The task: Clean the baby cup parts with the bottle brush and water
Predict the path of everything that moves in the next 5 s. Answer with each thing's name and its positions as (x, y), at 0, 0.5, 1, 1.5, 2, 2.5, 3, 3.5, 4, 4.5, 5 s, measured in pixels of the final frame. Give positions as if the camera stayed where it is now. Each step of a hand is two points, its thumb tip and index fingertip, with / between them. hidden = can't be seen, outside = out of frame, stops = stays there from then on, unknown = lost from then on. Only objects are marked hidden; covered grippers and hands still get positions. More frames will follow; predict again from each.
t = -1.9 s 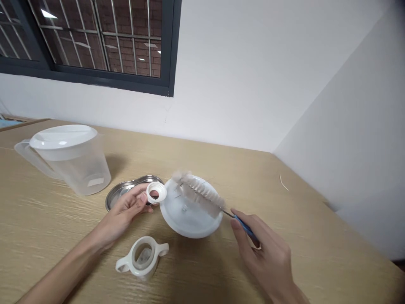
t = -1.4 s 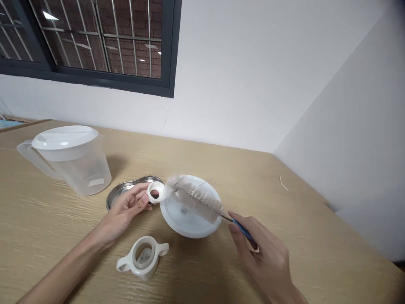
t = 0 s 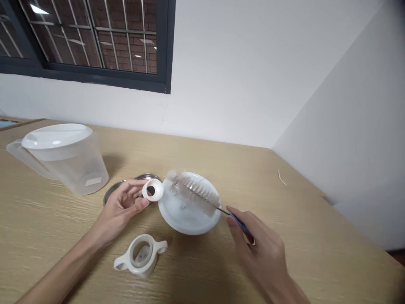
white plastic screw ring: (153, 190) (152, 190) (151, 189) (153, 191) (155, 193) (154, 201) (155, 201) (135, 182) (140, 196) (142, 200) (145, 202)
blue-handled bottle brush: (216, 207) (209, 213) (211, 211) (212, 208) (221, 200) (217, 205) (216, 204) (222, 199) (220, 201) (232, 194) (241, 197)
left hand: (150, 197)/(148, 184) (152, 200)/(150, 181) (147, 194)/(150, 178) (149, 196)/(154, 181) (151, 199)/(151, 183) (157, 210)/(158, 190) (158, 210)/(153, 190) (142, 188)/(133, 172) (143, 198)/(144, 188) (145, 194)/(147, 190) (140, 189)/(141, 196)
right hand: (231, 220)/(226, 212) (227, 224)/(221, 214) (228, 223)/(224, 212) (228, 220)/(224, 211) (234, 214)/(234, 207) (230, 217)/(228, 210) (230, 219)/(227, 210) (235, 213)/(233, 206) (234, 214)/(232, 208) (245, 209)/(243, 204) (248, 207)/(245, 210)

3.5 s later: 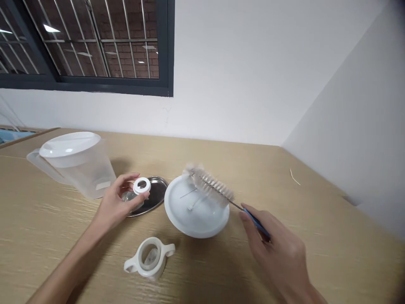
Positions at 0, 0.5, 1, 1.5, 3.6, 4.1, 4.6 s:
white plastic screw ring: (142, 186) (147, 199) stops
blue-handled bottle brush: (229, 201) (227, 203) (239, 196) (249, 198) (234, 229) stops
thin wire straw brush: (191, 192) (191, 192) (191, 192) (191, 192) (277, 139) (298, 141) (281, 146)
clear weighted straw: (198, 201) (198, 201) (198, 201) (198, 201) (198, 201) (202, 197) (198, 182)
left hand: (149, 191)/(139, 176) (150, 201)/(151, 191) (152, 197)/(154, 193) (147, 192)/(148, 199) (205, 187)/(196, 185) (215, 193)/(205, 195) (207, 181)/(203, 183)
right hand: (244, 216)/(241, 209) (243, 217)/(240, 210) (254, 211)/(251, 206) (258, 209)/(254, 212) (307, 123)/(305, 144) (337, 122)/(331, 146) (339, 108)/(326, 138)

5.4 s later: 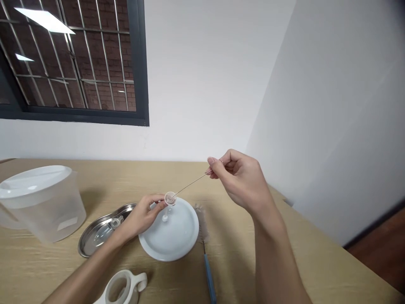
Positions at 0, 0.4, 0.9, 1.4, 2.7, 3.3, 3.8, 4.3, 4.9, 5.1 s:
thin wire straw brush: (191, 184) (178, 192) (169, 199) (160, 206) (167, 197) (162, 210) (174, 194) (178, 190) stops
left hand: (171, 200)/(176, 204) (172, 204)/(175, 213) (173, 205)/(171, 208) (170, 199)/(167, 200) (172, 203)/(169, 207) (170, 198)/(168, 200) (172, 206)/(173, 213) stops
right hand: (208, 157)/(217, 171) (191, 164)/(200, 175) (172, 176)/(180, 184) (161, 184)/(164, 190) (173, 168)/(176, 178) (162, 182)/(166, 191) (180, 165)/(182, 177) (190, 158)/(192, 172) stops

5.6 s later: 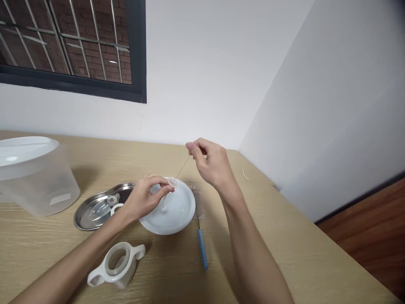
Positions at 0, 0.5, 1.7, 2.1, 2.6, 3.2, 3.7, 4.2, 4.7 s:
thin wire straw brush: (180, 171) (160, 193) (180, 176) (180, 173) (178, 175) (174, 177) (170, 182) (170, 178) (204, 153)
clear weighted straw: (169, 191) (163, 184) (172, 196) (167, 192) (168, 193) (166, 192) (166, 191) (166, 189) (170, 199)
left hand: (173, 187)/(174, 190) (170, 178)/(170, 183) (175, 190)/(177, 194) (174, 187)/(174, 190) (174, 189)/(174, 191) (173, 186)/(173, 190) (172, 185)/(171, 188) (171, 184)/(170, 189) (173, 195)/(173, 197)
right hand: (187, 143)/(190, 157) (167, 158)/(173, 171) (184, 145)/(187, 159) (185, 145)/(187, 159) (183, 145)/(186, 159) (178, 149)/(182, 163) (172, 155)/(177, 169) (173, 151)/(173, 162) (219, 125)/(212, 141)

